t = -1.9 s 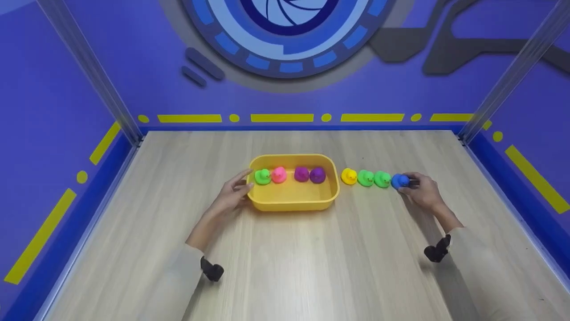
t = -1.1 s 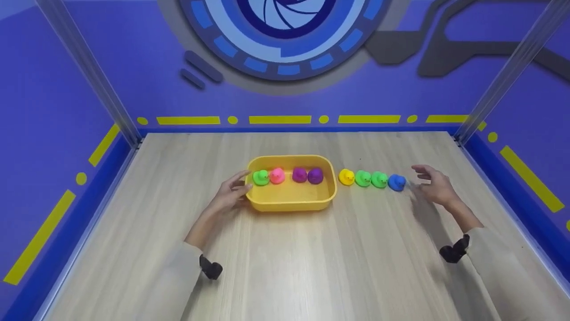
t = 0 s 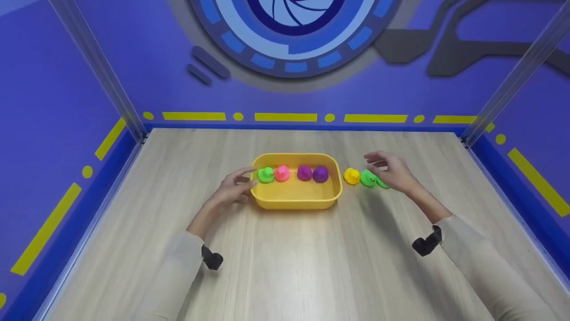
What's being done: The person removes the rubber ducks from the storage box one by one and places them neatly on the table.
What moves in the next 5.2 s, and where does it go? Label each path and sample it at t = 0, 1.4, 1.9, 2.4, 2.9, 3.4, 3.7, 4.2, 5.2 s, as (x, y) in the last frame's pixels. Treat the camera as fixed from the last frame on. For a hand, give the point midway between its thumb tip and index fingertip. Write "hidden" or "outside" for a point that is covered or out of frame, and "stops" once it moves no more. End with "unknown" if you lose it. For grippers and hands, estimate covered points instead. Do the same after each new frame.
dark purple rubber duck: (321, 174) (319, 173) (313, 178) (308, 184) (308, 186) (312, 178) (330, 170) (375, 157) (422, 167)
right hand: (369, 166) (318, 175) (314, 185) (308, 189) (309, 191) (314, 183) (332, 173) (377, 160) (425, 171)

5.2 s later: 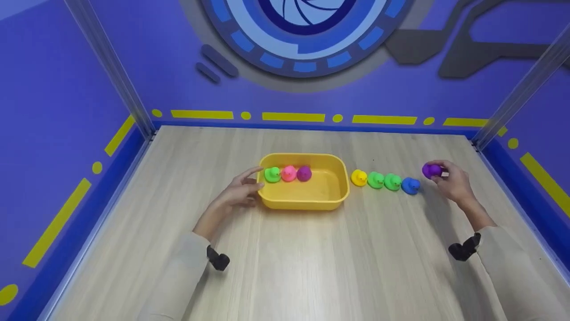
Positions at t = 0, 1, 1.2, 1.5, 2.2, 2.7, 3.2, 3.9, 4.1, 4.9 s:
dark purple rubber duck: (432, 170) (429, 188) stops
right hand: (434, 175) (431, 191) (431, 191) (432, 189) (422, 165) (383, 162) (356, 160) (333, 167) (326, 171) (306, 179)

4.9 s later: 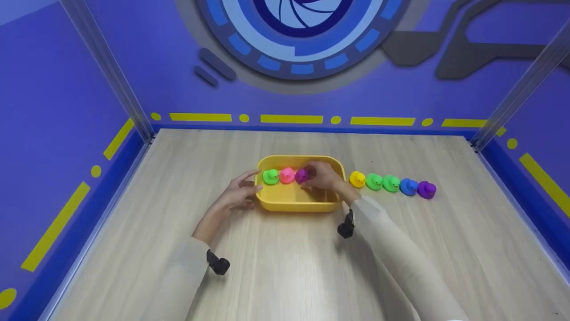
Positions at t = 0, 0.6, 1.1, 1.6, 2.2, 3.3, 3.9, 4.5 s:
magenta rubber duck: (302, 177) (302, 180) (301, 181) (304, 181) (311, 174) (332, 170) (363, 168) (411, 165)
right hand: (304, 181) (304, 184) (303, 186) (306, 185) (313, 179) (332, 175) (363, 171) (412, 169)

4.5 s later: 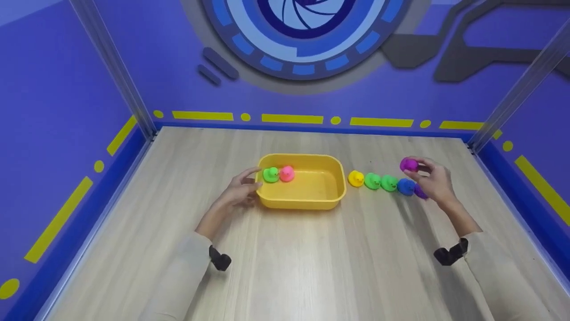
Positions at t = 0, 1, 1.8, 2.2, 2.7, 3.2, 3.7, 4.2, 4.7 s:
magenta rubber duck: (409, 165) (457, 186) (449, 197) (445, 193) (441, 192) stops
right hand: (410, 168) (455, 189) (450, 202) (447, 199) (443, 195) (449, 186) (434, 168) (401, 160) (375, 155)

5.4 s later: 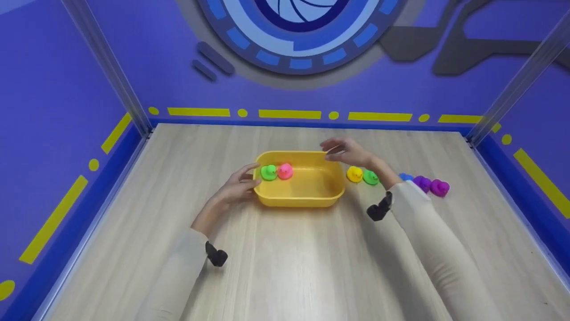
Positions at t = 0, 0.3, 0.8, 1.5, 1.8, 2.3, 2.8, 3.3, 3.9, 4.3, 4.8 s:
pink rubber duck: (285, 171) (285, 171) (285, 172) (289, 179) (291, 180) (300, 181) (311, 176) (316, 171) (323, 163) (331, 163) (351, 162)
right hand: (326, 156) (307, 165) (285, 175) (290, 185) (292, 187) (302, 186) (310, 182) (314, 177) (322, 169) (330, 168) (351, 167)

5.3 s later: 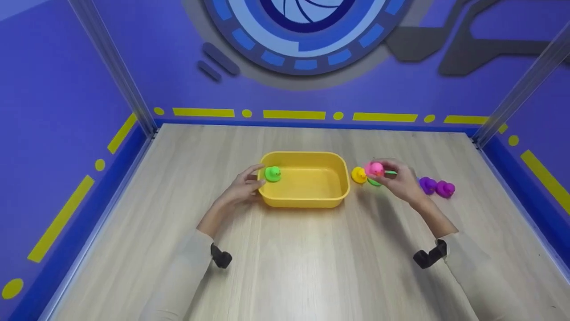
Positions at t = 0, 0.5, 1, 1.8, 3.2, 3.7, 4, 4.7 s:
pink rubber duck: (375, 169) (393, 170) (406, 168) (434, 173) (472, 189) (467, 192) stops
right hand: (373, 172) (393, 173) (405, 172) (435, 175) (471, 190) (468, 193) stops

